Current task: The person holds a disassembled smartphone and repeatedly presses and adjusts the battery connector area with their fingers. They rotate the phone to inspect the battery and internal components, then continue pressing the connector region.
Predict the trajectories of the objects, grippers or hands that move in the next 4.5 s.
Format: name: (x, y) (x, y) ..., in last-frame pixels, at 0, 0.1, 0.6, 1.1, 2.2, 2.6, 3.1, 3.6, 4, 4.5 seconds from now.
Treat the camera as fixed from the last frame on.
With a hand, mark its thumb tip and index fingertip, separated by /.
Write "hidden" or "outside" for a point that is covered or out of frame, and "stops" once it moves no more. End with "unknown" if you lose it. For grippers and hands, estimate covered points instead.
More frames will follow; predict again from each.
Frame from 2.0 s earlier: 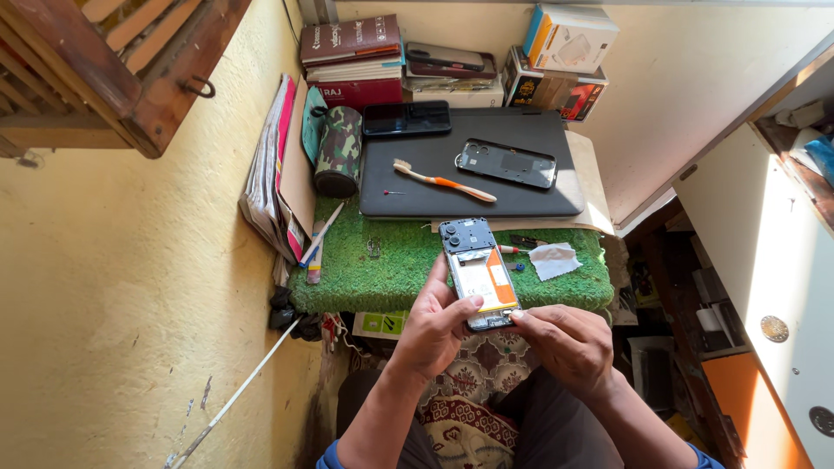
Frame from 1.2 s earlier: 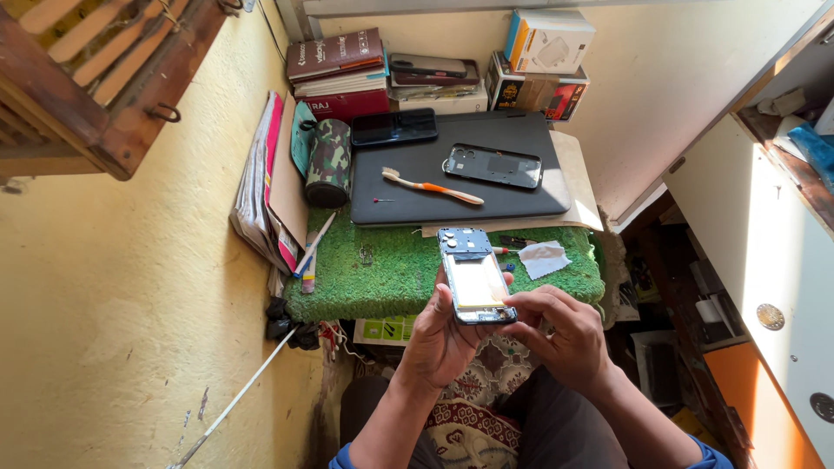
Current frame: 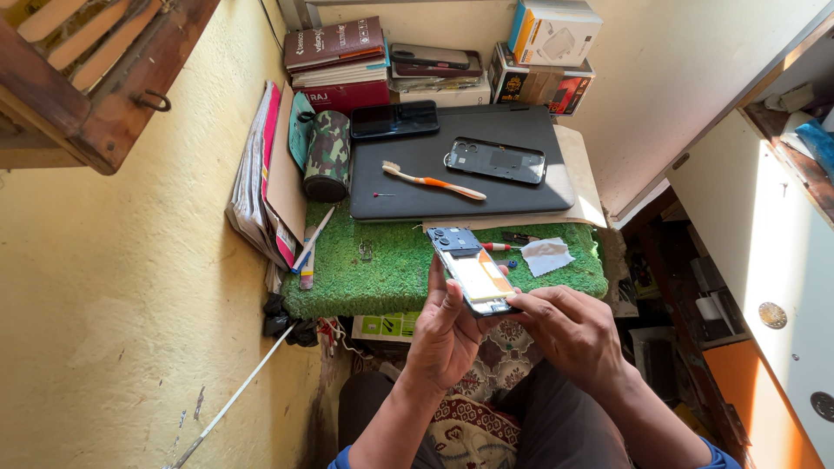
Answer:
disassembled smartphone with exposed battery: (472, 270) (469, 269) (468, 261) (459, 250) (483, 259) (496, 253) (498, 237) (472, 203) (469, 201) (478, 200)
left hand: (450, 282)/(454, 240) (451, 282)/(447, 238) (438, 277)/(457, 236) (435, 272)/(443, 236) (458, 280)/(464, 246) (494, 297)/(471, 239) (498, 286)/(470, 224) (476, 244)/(449, 192) (470, 239)/(446, 188) (480, 240)/(455, 186)
right hand: (514, 317)/(515, 294) (514, 314)/(514, 294) (503, 314)/(503, 296) (499, 310)/(507, 274) (504, 305)/(500, 292) (516, 299)/(510, 286) (519, 290)/(512, 269) (500, 259)/(494, 233) (498, 230)/(494, 220) (499, 245)/(501, 220)

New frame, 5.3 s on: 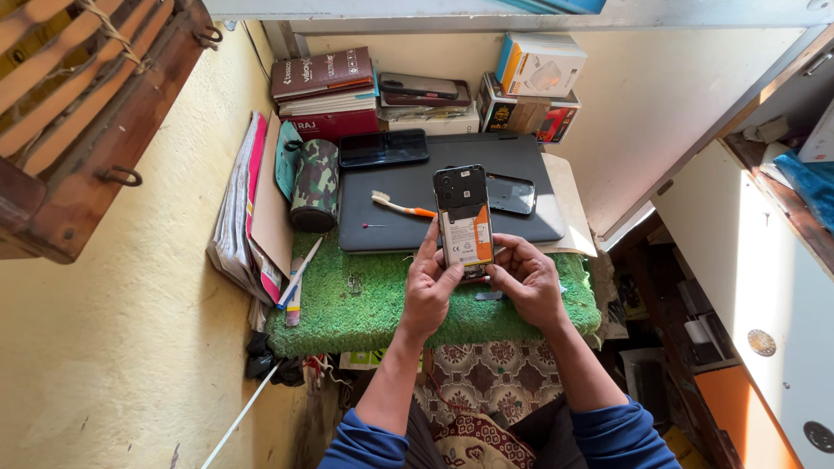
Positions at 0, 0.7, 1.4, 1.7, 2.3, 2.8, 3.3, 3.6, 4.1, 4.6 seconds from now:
disassembled smartphone with exposed battery: (465, 224) (465, 224) (469, 228) (461, 223) (465, 223) (467, 226) (461, 221) (455, 228) (482, 272) (480, 280)
left hand: (461, 263)/(440, 212) (464, 264)/(441, 213) (463, 267)/(444, 217) (459, 262)/(437, 213) (464, 265)/(442, 214) (466, 266)/(442, 215) (461, 263)/(436, 213) (460, 266)/(439, 226) (403, 257)/(475, 252) (458, 254)/(474, 254)
right hand: (491, 268)/(491, 238) (487, 267)/(490, 240) (493, 208)/(490, 210) (493, 241)/(492, 241) (505, 215)/(503, 216) (495, 226)/(494, 220) (495, 256)/(491, 250) (501, 251)/(494, 245) (510, 227)/(505, 214) (464, 240)/(452, 210)

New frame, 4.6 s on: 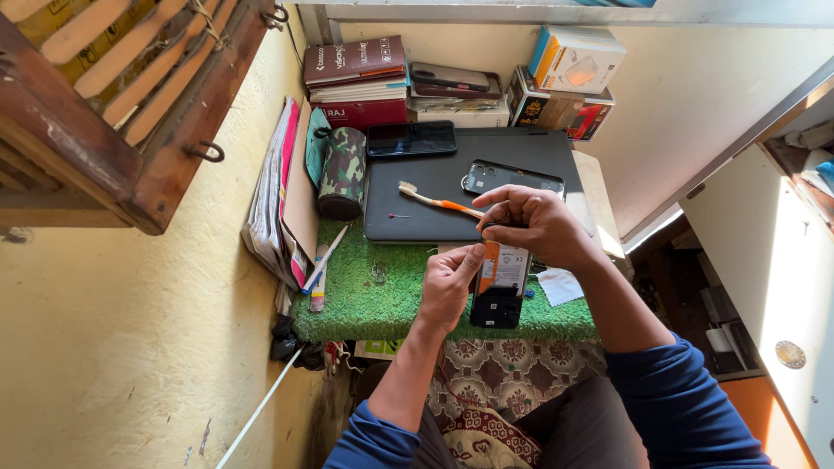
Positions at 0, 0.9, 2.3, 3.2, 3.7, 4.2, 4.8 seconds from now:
left hand: (480, 248)/(496, 249) (468, 240)/(489, 252) (475, 248)/(488, 273) (473, 248)/(494, 255) stops
right hand: (488, 235)/(477, 204) (482, 273)/(513, 192) (508, 227)/(473, 220) (495, 240)/(496, 229) (493, 251)/(496, 236) (497, 248)/(498, 237) (499, 254)/(496, 241)

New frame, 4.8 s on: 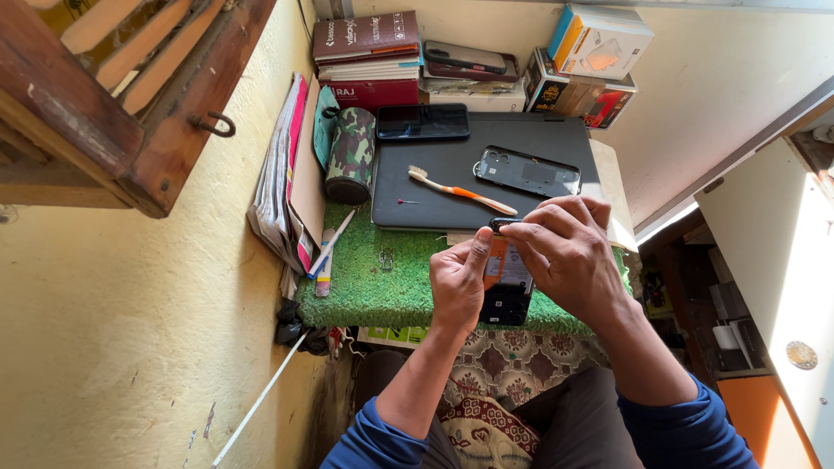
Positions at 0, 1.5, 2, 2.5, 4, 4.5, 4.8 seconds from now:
disassembled smartphone with exposed battery: (508, 271) (513, 274) (516, 275) (517, 274) (520, 276) (522, 255) (496, 220)
left hand: (482, 236)/(504, 247) (487, 236)/(503, 268) (490, 236)/(499, 274) (491, 237)/(498, 277) (488, 235)/(515, 249) (487, 237)/(505, 246) (462, 222)/(469, 207)
right hand: (510, 245)/(507, 231) (542, 226)/(540, 211) (527, 234)/(529, 217) (531, 233)/(533, 221) (530, 236)/(534, 223) (567, 218)/(563, 199) (527, 260)/(543, 221)

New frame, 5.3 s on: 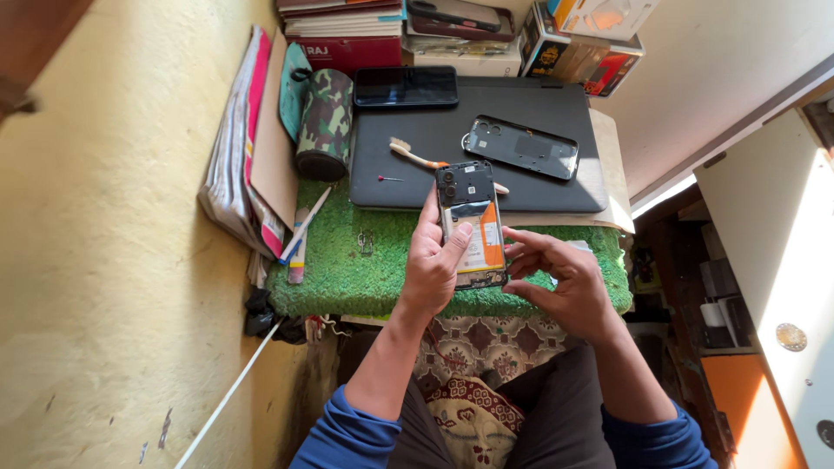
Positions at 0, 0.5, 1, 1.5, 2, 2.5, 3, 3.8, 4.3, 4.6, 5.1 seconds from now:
disassembled smartphone with exposed battery: (472, 225) (459, 234) (456, 235) (461, 243) (464, 246) (467, 250) (474, 251) (472, 254) (474, 256) stops
left hand: (468, 224)/(452, 172) (456, 233)/(437, 182) (454, 233)/(445, 191) (415, 222)/(475, 206) (415, 225)/(481, 212) (417, 228)/(487, 214) (427, 233)/(495, 223) (422, 229)/(491, 214) (424, 232)/(498, 218) (426, 231)/(495, 215) (429, 236)/(517, 232)
right hand: (507, 286)/(506, 230) (490, 306)/(485, 266) (500, 301)/(495, 291) (506, 311)/(507, 298) (497, 323)/(519, 305) (513, 330)/(513, 318) (501, 326)/(504, 306) (522, 351)/(514, 335) (516, 345)/(519, 334) (517, 342)/(533, 335) (514, 333)/(525, 325)

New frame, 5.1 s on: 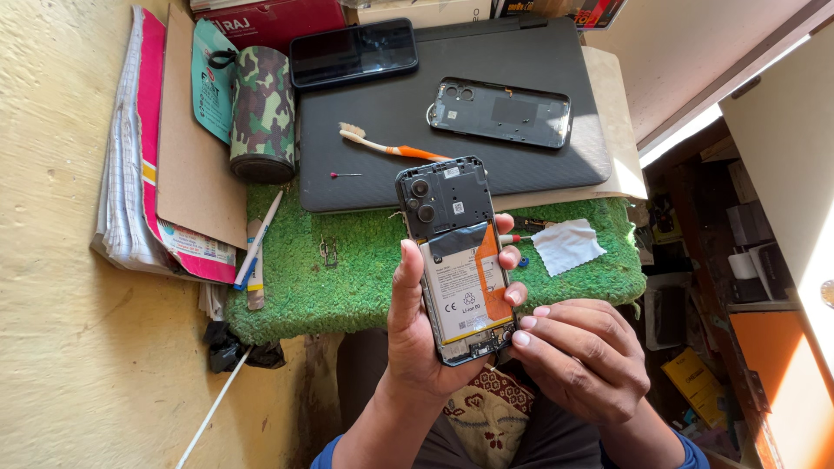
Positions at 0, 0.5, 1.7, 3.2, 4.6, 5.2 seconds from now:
disassembled smartphone with exposed battery: (456, 261) (458, 260) (459, 261) (458, 263) (451, 265) (515, 235)
left hand: (395, 244)/(501, 224) (397, 248)/(500, 221) (402, 253)/(503, 222) (402, 259)/(503, 223) (399, 275)/(493, 229) (449, 232)/(477, 202)
right hand: (509, 338)/(519, 332) (501, 346)/(521, 330) (499, 348)/(523, 330) (518, 332)/(526, 325) (527, 341)/(535, 297) (555, 179)/(547, 152)

